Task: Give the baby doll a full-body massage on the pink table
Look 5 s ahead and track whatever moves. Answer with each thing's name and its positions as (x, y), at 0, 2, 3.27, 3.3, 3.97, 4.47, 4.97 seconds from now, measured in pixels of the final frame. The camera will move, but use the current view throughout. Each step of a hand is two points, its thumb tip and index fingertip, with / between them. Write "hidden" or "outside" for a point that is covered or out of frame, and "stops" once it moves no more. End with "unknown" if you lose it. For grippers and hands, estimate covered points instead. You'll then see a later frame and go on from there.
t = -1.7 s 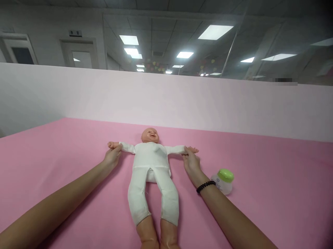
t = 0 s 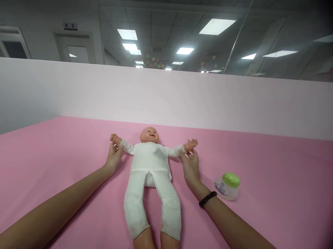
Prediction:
left hand: (124, 146)/(122, 144) (130, 150)/(128, 144) (122, 145)/(120, 144) (122, 145)/(120, 144) (129, 148)/(126, 143) (111, 146)/(108, 148) (110, 144)/(111, 144)

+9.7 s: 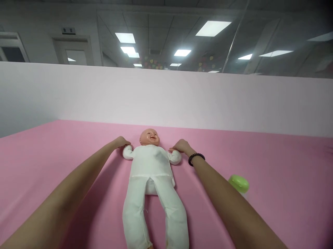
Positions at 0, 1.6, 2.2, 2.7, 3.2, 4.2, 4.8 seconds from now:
baby doll with white cloth body: (151, 172) (151, 171) (151, 172) (152, 167) (150, 164) (151, 174) (152, 175)
left hand: (133, 143)/(127, 144) (118, 176)/(123, 179) (132, 143)/(130, 142) (112, 150)/(108, 146) (156, 235)/outside outside outside

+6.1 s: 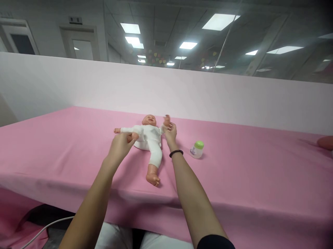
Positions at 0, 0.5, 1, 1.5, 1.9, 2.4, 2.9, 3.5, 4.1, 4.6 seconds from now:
left hand: (136, 139)/(132, 147) (141, 136)/(137, 140) (127, 156)/(120, 163) (131, 153)/(122, 162) (144, 135)/(142, 138) (127, 177)/(126, 171) (121, 130)/(116, 130) (144, 131)/(145, 128) (140, 128)/(140, 125) (125, 124)/(122, 124)
right hand: (164, 128)/(168, 125) (155, 130)/(157, 126) (172, 129)/(176, 129) (172, 129)/(175, 129) (152, 132)/(154, 127) (174, 135)/(175, 138) (150, 166)/(155, 163) (154, 140)/(150, 137) (158, 147)/(149, 142) (169, 176)/(161, 166)

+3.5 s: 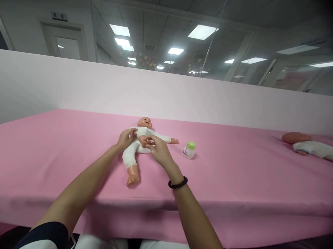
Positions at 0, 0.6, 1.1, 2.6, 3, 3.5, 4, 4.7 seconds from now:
left hand: (138, 135)/(139, 132) (134, 132)/(134, 129) (118, 128)/(115, 129) (125, 129)/(124, 127) (120, 129)/(119, 129) (136, 136)/(138, 133) (127, 130)/(126, 128) (113, 132)/(108, 130)
right hand: (150, 144)/(145, 141) (154, 152)/(144, 147) (166, 180)/(158, 171) (159, 166)/(152, 160) (164, 171)/(154, 165) (154, 147)/(146, 142) (159, 162)/(150, 158) (164, 180)/(164, 175)

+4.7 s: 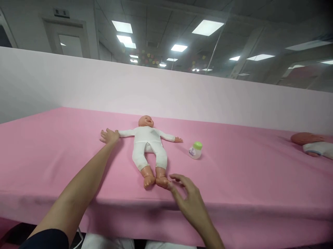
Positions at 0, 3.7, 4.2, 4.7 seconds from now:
right hand: (172, 180)/(170, 175) (148, 123)/(156, 124) (145, 125)/(153, 126) (147, 123)/(150, 125)

